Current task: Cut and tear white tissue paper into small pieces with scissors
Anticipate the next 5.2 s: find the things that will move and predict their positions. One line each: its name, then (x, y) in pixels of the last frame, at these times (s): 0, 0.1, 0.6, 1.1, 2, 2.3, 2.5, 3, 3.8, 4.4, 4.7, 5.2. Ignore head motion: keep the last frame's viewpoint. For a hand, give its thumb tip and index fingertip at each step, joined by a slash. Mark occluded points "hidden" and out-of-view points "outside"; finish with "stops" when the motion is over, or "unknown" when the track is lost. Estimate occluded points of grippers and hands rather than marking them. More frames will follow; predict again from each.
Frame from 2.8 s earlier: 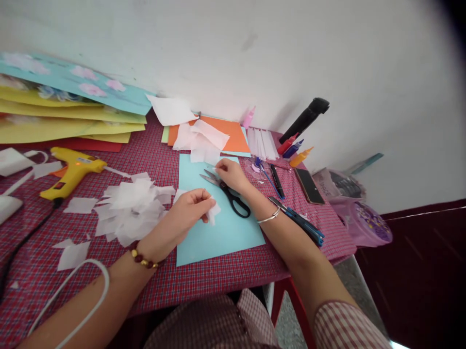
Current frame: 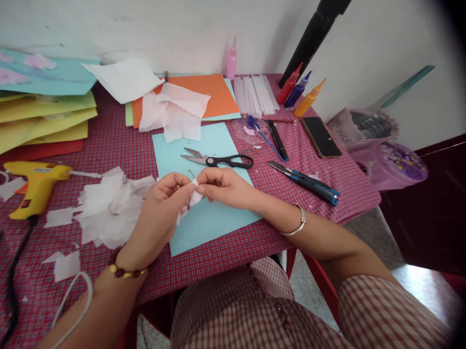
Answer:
small white tissue piece: (181, 213) (181, 214) (181, 215) (183, 217) (183, 220) (184, 219) (184, 219) (184, 219) (184, 222) (184, 223) (184, 219) (185, 219)
left hand: (195, 185)/(188, 192) (194, 185)/(187, 193) (197, 188)/(188, 193) (198, 188)/(192, 193) (199, 190)/(195, 197) (198, 194)/(196, 198) (199, 194)/(197, 198) (200, 190)/(195, 196) (199, 195)/(196, 200) (199, 196)/(195, 201) (198, 194)/(194, 199) (198, 195)/(197, 197)
right hand: (193, 191)/(199, 193) (195, 189)/(198, 192) (195, 190)/(200, 190) (199, 186)/(201, 186) (200, 192)/(203, 190) (203, 195)/(204, 192) (203, 194)/(204, 191) (201, 192)/(204, 191) (203, 195)/(205, 193) (203, 196)/(204, 193) (201, 192)/(204, 191) (202, 193)/(205, 191)

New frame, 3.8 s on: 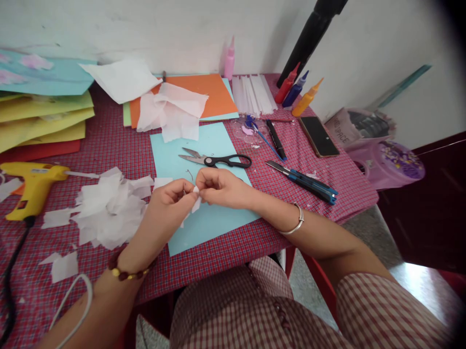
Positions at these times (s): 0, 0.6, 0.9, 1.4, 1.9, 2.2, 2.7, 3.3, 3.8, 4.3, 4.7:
small white tissue piece: (183, 222) (183, 223) (183, 220) (183, 219) (182, 219) (181, 205) (180, 201) (182, 210) (185, 218) (180, 216) (183, 220)
small folded white tissue square: (196, 197) (197, 197) (197, 197) (198, 196) (200, 195) (201, 193) (198, 187) (196, 190) (199, 189) (194, 185) (195, 190)
right hand: (201, 195)/(203, 193) (202, 196)/(202, 193) (200, 192)/(202, 191) (200, 193)/(203, 191) (199, 190)/(205, 189) (200, 188)/(205, 187) (199, 185)/(202, 186) (197, 188)/(200, 187) (197, 186)/(204, 184) (198, 182)/(200, 182) (195, 194)/(203, 192)

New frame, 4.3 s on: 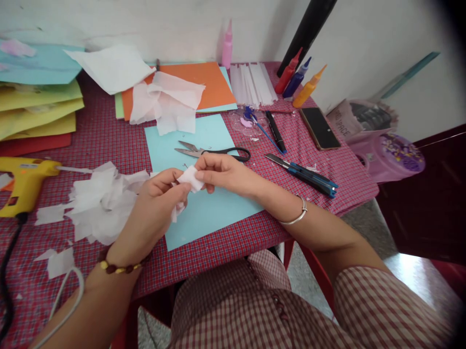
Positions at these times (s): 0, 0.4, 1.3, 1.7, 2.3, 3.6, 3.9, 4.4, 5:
small folded white tissue square: (191, 178) (191, 184) (189, 178) (193, 187) (193, 187) (196, 186) stops
left hand: (191, 187)/(186, 188) (194, 186)/(191, 191) (188, 182)/(187, 191) (196, 190)/(184, 199) (191, 181)/(186, 186) (194, 183)/(188, 191) (191, 181)/(186, 190) (192, 183)/(189, 193) (192, 183)/(188, 195)
right hand: (194, 175)/(197, 176) (192, 188)/(200, 186) (192, 176)/(196, 178) (192, 185)/(198, 183) stops

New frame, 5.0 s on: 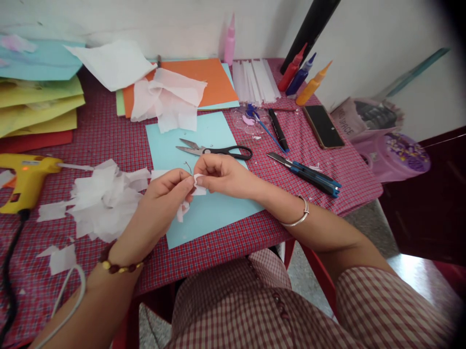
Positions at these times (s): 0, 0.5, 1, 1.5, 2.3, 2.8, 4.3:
small white tissue piece: (182, 210) (184, 213) (184, 216) (185, 216) (187, 223) (186, 216) hidden
left hand: (193, 181)/(189, 194) (196, 183)/(193, 195) (199, 185)/(196, 194) (200, 185)/(195, 195) (205, 190)/(198, 200) (201, 186)/(197, 195) (201, 190)/(194, 201)

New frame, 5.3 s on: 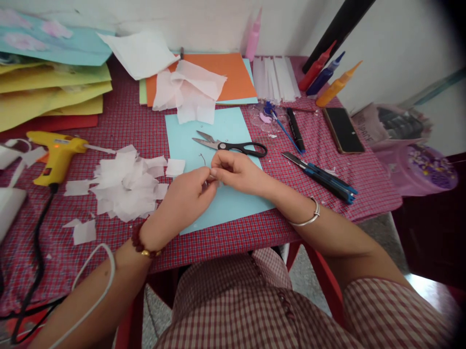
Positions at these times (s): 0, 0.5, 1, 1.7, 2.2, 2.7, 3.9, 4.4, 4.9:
small white tissue piece: hidden hidden (193, 210) (203, 175) (201, 176) (216, 184) hidden hidden hidden
small folded white tissue square: (212, 175) (211, 177) (220, 175) (214, 201) (214, 201) (214, 201) hidden hidden hidden
large white tissue sheet: (201, 80) (201, 80) (201, 80) (201, 80) (201, 80) (201, 80) (201, 80) (200, 80) (192, 26)
left hand: (214, 184)/(206, 192) (212, 183)/(207, 190) (211, 171)/(203, 190) (196, 161)/(197, 157) (203, 164)/(198, 159) (89, 155)/(96, 145) (117, 160)/(113, 154) (183, 86)/(173, 57) outside/(188, 19)
right hand: (210, 172)/(218, 175) (210, 172)/(217, 175) (206, 171)/(217, 172) (208, 170)/(210, 171) (210, 173)/(210, 174) (217, 186)/(212, 187) (219, 181)/(208, 182) stops

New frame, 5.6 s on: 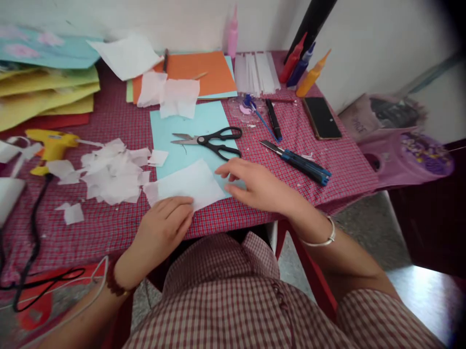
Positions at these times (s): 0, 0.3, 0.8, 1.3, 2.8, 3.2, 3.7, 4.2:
large white tissue sheet: (188, 187) (190, 194) (187, 196) (188, 199) (213, 207) (226, 211) (265, 181) (205, 186)
left hand: (189, 216)/(194, 215) (183, 223)/(191, 217) (165, 208)/(155, 186) (166, 225)/(168, 206) (203, 242)/(208, 240) (220, 266)/(223, 262) (205, 155)/(203, 144) (190, 219)/(182, 181)
right hand: (227, 185)/(216, 175) (225, 210)/(218, 211) (208, 183)/(207, 185) (205, 203)/(191, 182) (237, 231)/(221, 219) (253, 228)/(245, 226) (275, 181)/(280, 183) (226, 213)/(231, 187)

